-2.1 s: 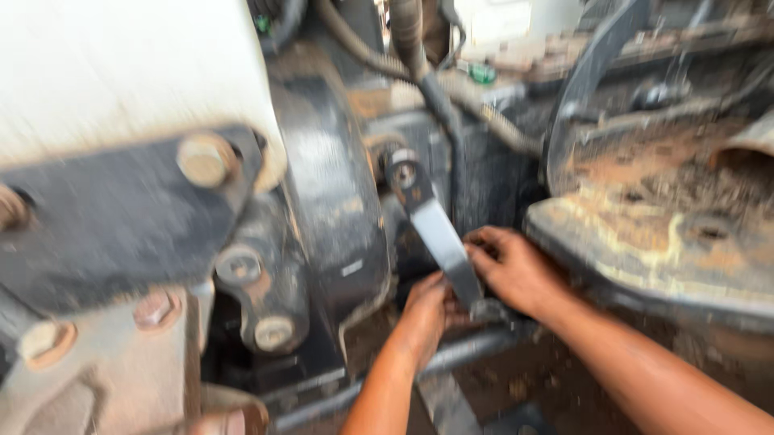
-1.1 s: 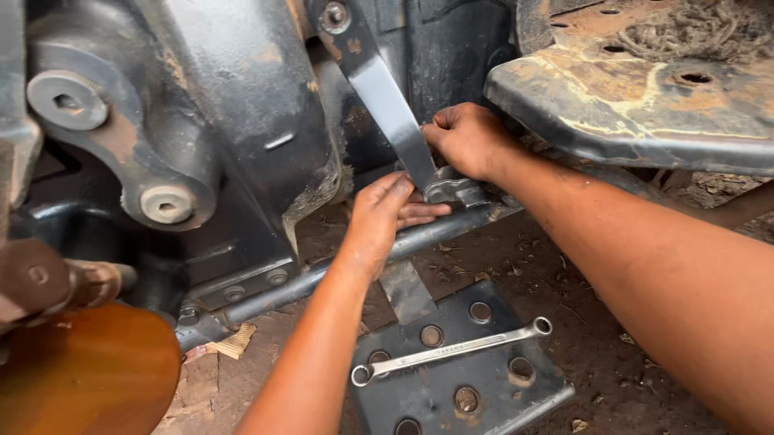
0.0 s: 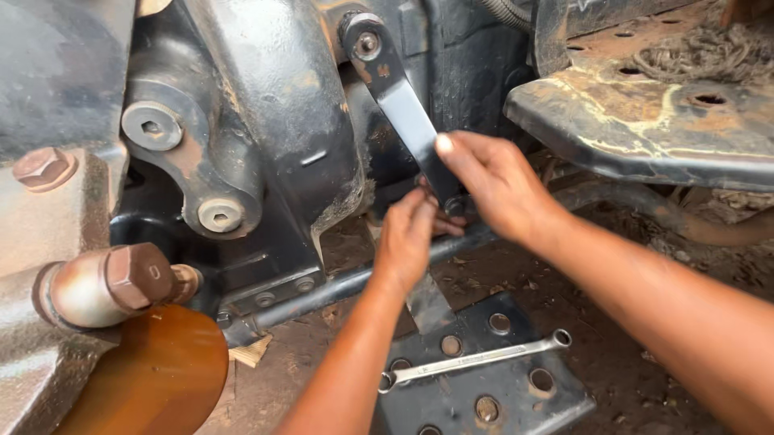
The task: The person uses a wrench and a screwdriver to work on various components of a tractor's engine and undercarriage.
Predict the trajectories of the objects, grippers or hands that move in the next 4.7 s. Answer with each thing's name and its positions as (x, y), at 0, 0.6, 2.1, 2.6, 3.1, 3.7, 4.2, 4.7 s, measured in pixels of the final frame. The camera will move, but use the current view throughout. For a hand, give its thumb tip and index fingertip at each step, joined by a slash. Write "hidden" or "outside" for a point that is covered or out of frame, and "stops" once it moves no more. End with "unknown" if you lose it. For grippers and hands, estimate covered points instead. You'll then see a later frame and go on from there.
bent grey metal lever arm: (410, 121) (414, 119) (414, 110) (416, 118) (422, 127) (430, 136) (418, 107) (410, 107)
left hand: (433, 197)/(453, 200) (460, 214)/(459, 209) (468, 207)/(459, 194) (459, 209)/(452, 199) (479, 206)/(468, 200) (480, 213)/(473, 207) (471, 204)/(458, 196) (467, 196)/(462, 188)
right hand: (448, 146)/(439, 176) (399, 170)/(427, 163) (401, 172)/(418, 179) (402, 174)/(418, 179) (631, 248)/(648, 198) (630, 250)/(639, 215) (652, 289)/(655, 258) (644, 264)/(642, 243)

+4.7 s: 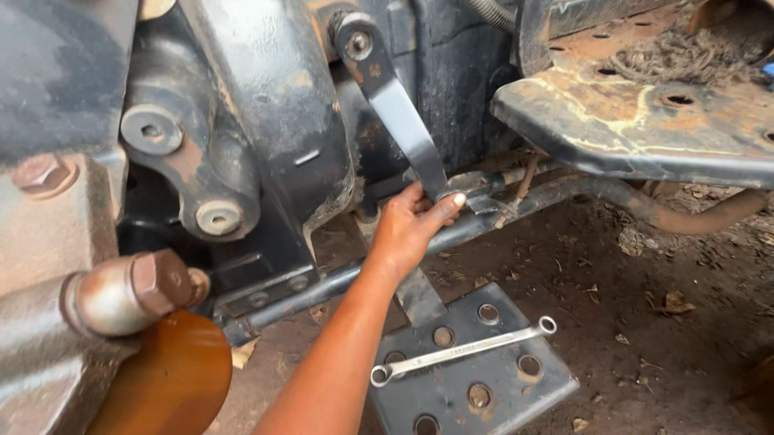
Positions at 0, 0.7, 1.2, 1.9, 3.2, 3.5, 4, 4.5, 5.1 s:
silver double-ended ring wrench: (464, 349) (464, 349) (464, 349) (464, 349) (464, 349) (464, 349) (464, 349) (464, 349) (508, 313)
bent grey metal lever arm: (402, 118) (413, 129) (395, 115) (398, 132) (404, 132) (401, 127) (401, 125) (406, 127) (415, 143)
left hand: (459, 202)/(453, 195) (468, 213)/(461, 202) (447, 212)/(443, 200) (452, 217)/(438, 204) (435, 197)/(439, 203) (434, 193)/(437, 201) (434, 195)/(426, 192) (441, 199)/(438, 198) (410, 188)/(438, 206)
right hand: (626, 261)/(623, 241) (578, 257)/(574, 245) (409, 141)/(435, 137) (401, 193)/(421, 201) (450, 224)/(452, 184) (450, 224)/(448, 184) (445, 225)/(454, 180) (450, 232)/(456, 183) (530, 326)/(524, 310)

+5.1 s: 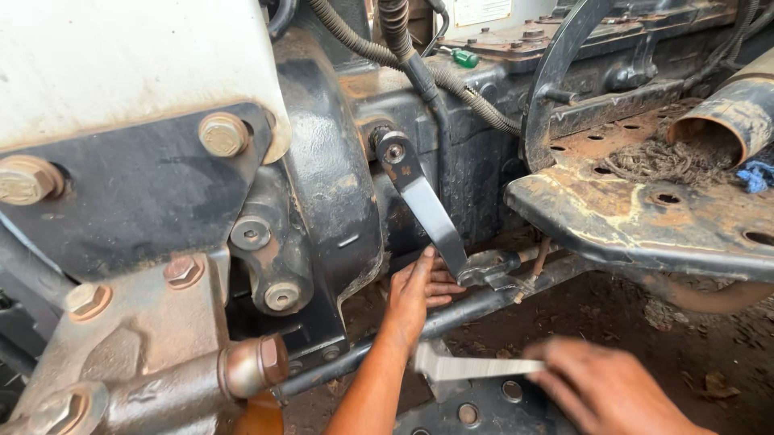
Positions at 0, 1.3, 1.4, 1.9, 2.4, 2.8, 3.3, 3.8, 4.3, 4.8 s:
silver double-ended ring wrench: (514, 366) (461, 206) (457, 194) (461, 189) (461, 203) (461, 200) (456, 196) (453, 190) (453, 194) (457, 195)
bent grey metal lever arm: (429, 213) (418, 192) (420, 195) (421, 192) (421, 199) (420, 195) stops
left hand: (426, 252)/(450, 266) (472, 272)/(433, 239) (473, 271)/(428, 234) (474, 271)/(427, 233) (473, 272)/(434, 238) (472, 273)/(440, 242) (473, 273)/(439, 242) (471, 276)/(452, 258) (460, 273)/(451, 260) (463, 272)/(446, 260)
right hand: (535, 378)/(530, 363) (466, 167)/(471, 172) (468, 146)/(458, 150) (467, 126)/(459, 149) (443, 149)/(445, 164) (442, 146)/(443, 163) (449, 142)/(439, 154) stops

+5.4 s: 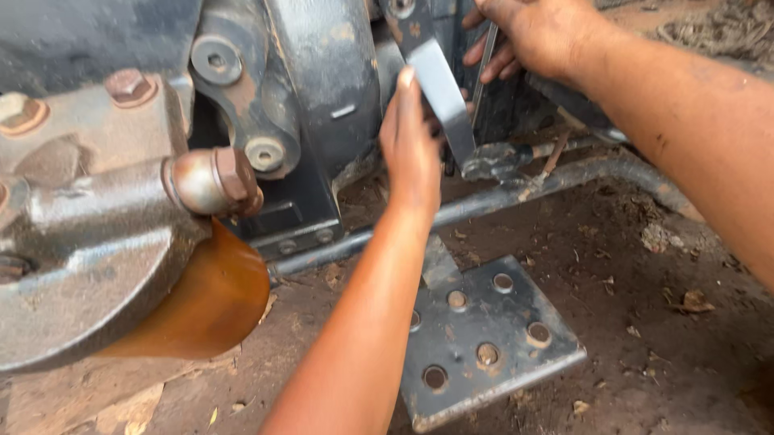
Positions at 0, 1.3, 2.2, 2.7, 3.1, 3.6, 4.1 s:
silver double-ended ring wrench: (484, 66) (492, 61) (491, 57) (493, 57) (492, 66) (494, 65) (498, 53)
left hand: (415, 86)/(438, 80) (422, 45)/(454, 67) (407, 49)/(453, 67) (402, 42)/(461, 69) (424, 46)/(470, 86) (432, 60)/(476, 101) (437, 63)/(473, 109)
right hand: (484, 2)/(473, 24) outside/(481, 15) outside/(480, 18) outside/(479, 19) (476, 6)/(480, 29) (480, 1)/(484, 28) outside/(483, 20)

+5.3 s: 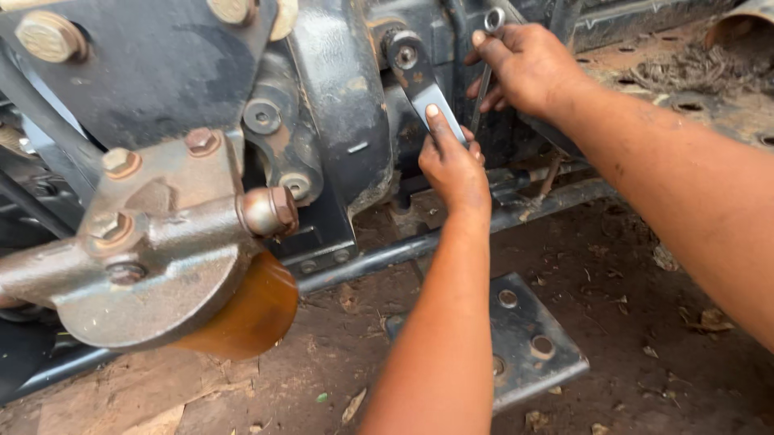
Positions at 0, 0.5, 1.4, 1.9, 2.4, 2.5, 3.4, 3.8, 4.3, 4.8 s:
left hand: (429, 107)/(466, 134) (425, 103)/(466, 133) (420, 101)/(460, 133) (416, 107)/(456, 141) (410, 92)/(466, 117) (416, 90)/(463, 121) (421, 93)/(458, 124) (425, 93)/(457, 127) (431, 89)/(458, 125) (432, 92)/(457, 126)

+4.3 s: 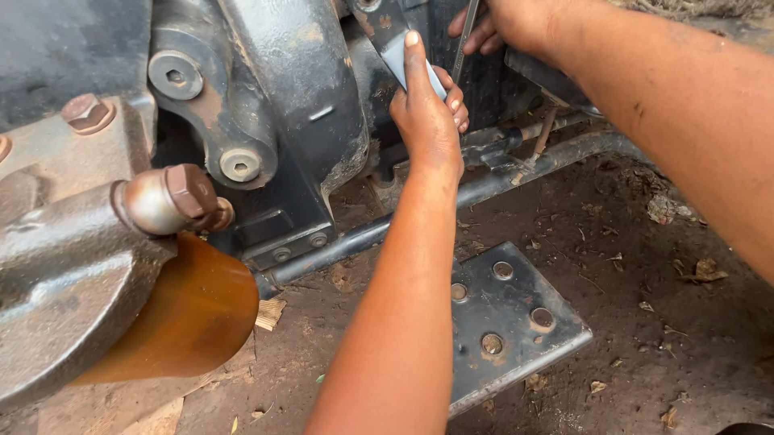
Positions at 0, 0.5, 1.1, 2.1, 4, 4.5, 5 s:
right hand: outside outside/(461, 1) outside/(461, 9) outside/(460, 6) outside/(465, 19) unknown

